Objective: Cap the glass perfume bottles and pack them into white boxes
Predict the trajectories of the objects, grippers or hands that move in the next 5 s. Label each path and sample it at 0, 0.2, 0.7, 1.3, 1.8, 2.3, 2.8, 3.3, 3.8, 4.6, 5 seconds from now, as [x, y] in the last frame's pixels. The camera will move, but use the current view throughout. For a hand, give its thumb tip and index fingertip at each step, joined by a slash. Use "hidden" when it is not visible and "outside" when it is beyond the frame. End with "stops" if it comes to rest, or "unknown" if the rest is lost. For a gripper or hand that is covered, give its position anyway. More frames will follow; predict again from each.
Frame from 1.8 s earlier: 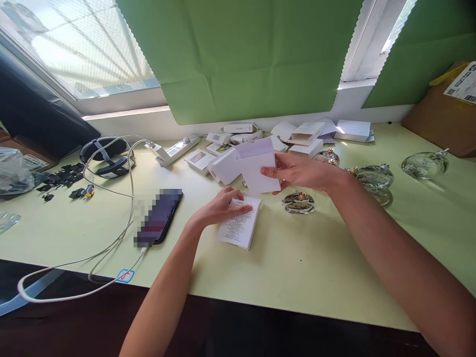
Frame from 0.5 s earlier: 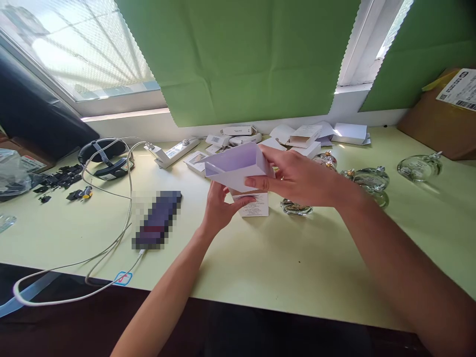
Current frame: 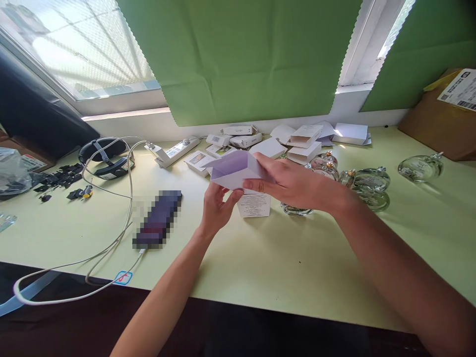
white perfume box with printed text: [254, 201] [253, 201] [251, 200] [251, 201] [251, 200] [251, 198] [253, 200] [264, 208] [265, 208] [267, 207] [258, 193]
white cardboard box liner: [237, 171] [237, 171] [237, 169] [238, 168] [243, 173] [247, 171] [250, 183] [264, 206] [265, 207] [264, 199] hidden
left hand: [240, 192]/[235, 182] [238, 190]/[235, 181] [232, 186]/[233, 173] [235, 186]/[230, 168] [228, 184]/[232, 174] [235, 188]/[229, 168] [235, 195]/[234, 186] [249, 220]/[248, 201] [252, 218]/[253, 201] [253, 210]/[243, 185] [241, 197]/[249, 178]
right hand: [246, 184]/[252, 182] [248, 182]/[245, 173] [255, 181]/[259, 185] [258, 185]/[255, 175] [260, 191]/[259, 182] [253, 169]/[259, 180] [252, 182]/[266, 194] [275, 208]/[293, 214] [272, 207]/[285, 210] [275, 196]/[272, 194] [277, 186]/[255, 166]

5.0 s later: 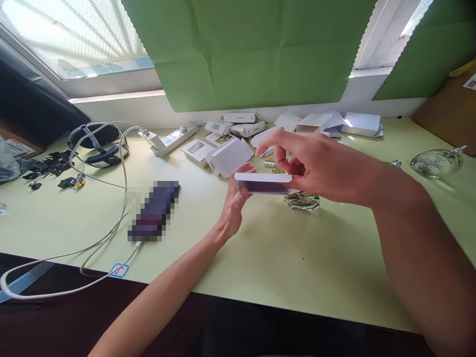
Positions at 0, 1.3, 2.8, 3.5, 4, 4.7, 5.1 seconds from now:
white perfume box with printed text: [263, 186] [262, 185] [237, 203] [243, 217] stops
round glass perfume bottle: [302, 200] [302, 200] [302, 200] [311, 196] [307, 184] [301, 189] [300, 190]
gold cylindrical cap: hidden hidden hidden hidden [274, 174] [289, 166] [290, 168]
left hand: [243, 191]/[251, 169] [251, 188]/[255, 178] [229, 177]/[229, 184] [263, 178]/[267, 178] [268, 186]/[272, 181] [302, 179]/[309, 181] [304, 178]/[314, 181]
right hand: [284, 179]/[260, 156] [283, 181]/[262, 176] [325, 166]/[319, 155] [310, 202]/[301, 185] [303, 186]/[302, 172] [300, 196]/[296, 179] [299, 197]/[296, 182]

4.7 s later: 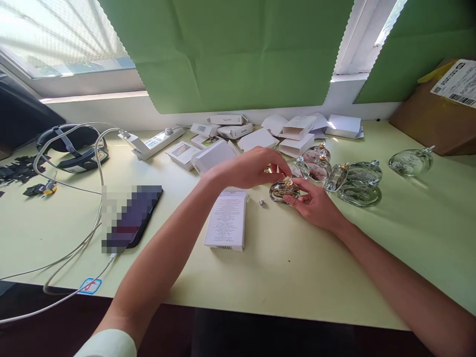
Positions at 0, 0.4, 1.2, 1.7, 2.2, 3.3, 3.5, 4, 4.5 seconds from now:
left hand: [285, 181]/[292, 182] [287, 180]/[296, 183] [287, 183]/[295, 183] [287, 181]/[295, 182] [290, 181]/[297, 186] [294, 177]/[300, 180] [293, 176]/[302, 181] [294, 177]/[298, 179] [293, 177]/[294, 175]

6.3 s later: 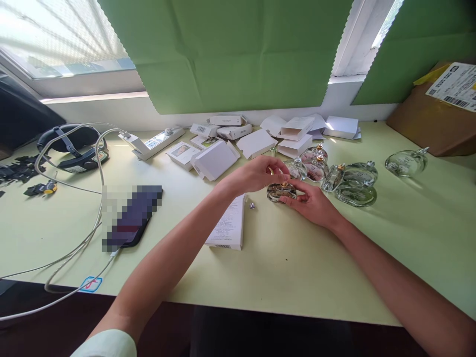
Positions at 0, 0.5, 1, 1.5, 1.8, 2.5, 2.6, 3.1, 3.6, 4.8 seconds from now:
white perfume box with printed text: [227, 222] [227, 222] [227, 222] [227, 222] [227, 222] [227, 222] [227, 222] [224, 221] [225, 217] [254, 189]
round glass perfume bottle: [281, 192] [281, 193] [282, 192] [282, 194] [281, 194] [282, 193] [281, 193] [281, 194] [282, 194] [306, 174]
gold cylindrical cap: [270, 171] [261, 174] hidden hidden hidden hidden hidden hidden hidden hidden
gold cylindrical cap: hidden hidden [271, 168] [283, 184] [283, 185] [284, 185] [284, 184] [284, 182] [285, 182] [339, 153]
left hand: [291, 178]/[289, 179] [268, 177]/[263, 173] [274, 171]/[273, 170] [300, 179]/[292, 180] [297, 173]/[289, 185] [297, 174]/[285, 187] [291, 169]/[282, 179] [235, 198]/[234, 195] [238, 197]/[238, 197] [258, 182]/[260, 191]
right hand: [282, 198]/[279, 181] [282, 200]/[280, 186] [283, 199]/[280, 186] [283, 199]/[281, 185] [282, 200]/[281, 186] [282, 200]/[280, 186] [283, 200]/[281, 185] [282, 201]/[280, 187] [282, 201]/[281, 186] [312, 180]/[313, 169]

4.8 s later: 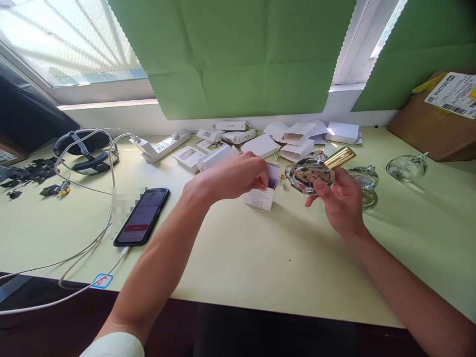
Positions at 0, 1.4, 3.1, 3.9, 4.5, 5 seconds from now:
white perfume box with printed text: [261, 189] [278, 212] [262, 215] [258, 201] [246, 198] [251, 188]
round glass perfume bottle: [309, 177] [301, 191] [301, 191] [308, 167] [261, 175] [261, 177]
gold cylindrical cap: [339, 158] [299, 182] [299, 182] [353, 136] [265, 159] [250, 172]
left hand: [263, 185]/[265, 193] [288, 202]/[293, 192] [265, 204]/[268, 209] [254, 187]/[272, 174] [247, 170]/[251, 173] [246, 167]/[264, 164]
right hand: [315, 183]/[315, 173] [276, 231]/[271, 217] [284, 233]/[281, 196] [312, 175]/[312, 157] [269, 185]/[262, 169] [263, 185]/[254, 171]

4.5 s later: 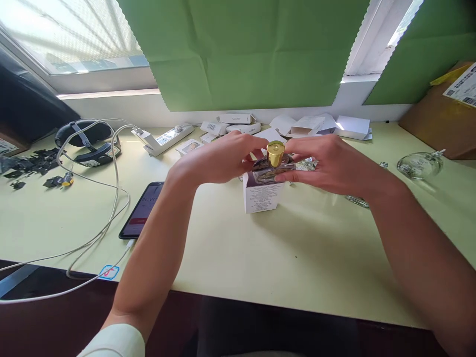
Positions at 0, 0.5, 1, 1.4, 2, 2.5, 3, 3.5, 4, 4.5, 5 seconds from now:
white perfume box with printed text: [261, 193] [263, 183] [264, 182] [264, 181] [257, 183] [257, 184] [257, 183] [257, 185] stops
round glass perfume bottle: [272, 170] [270, 171] [266, 169] [265, 167] [260, 168] [257, 171] [256, 171] [254, 178] stops
gold cylindrical cap: [275, 153] [258, 166] [253, 162] [251, 160] [250, 163] [248, 167] [248, 167] [248, 177] [251, 177] [253, 178] [256, 178]
left hand: [254, 164]/[258, 168] [253, 161]/[272, 159] [249, 175]/[256, 161] [259, 171]/[258, 166] [253, 171]/[253, 166] [250, 174]/[255, 170] [252, 173]/[245, 175] [250, 170]/[257, 174] [249, 177]/[252, 174] [257, 178]/[266, 160] [256, 168]/[264, 159]
right hand: [278, 180]/[271, 164] [271, 180]/[261, 165] [264, 176]/[258, 158] [263, 176]/[259, 154] [269, 181]/[261, 166] [267, 166]/[260, 158] [261, 167]/[263, 157] [264, 173]/[265, 159] [274, 162]/[270, 166] [272, 172]/[257, 168] [270, 175]/[259, 180]

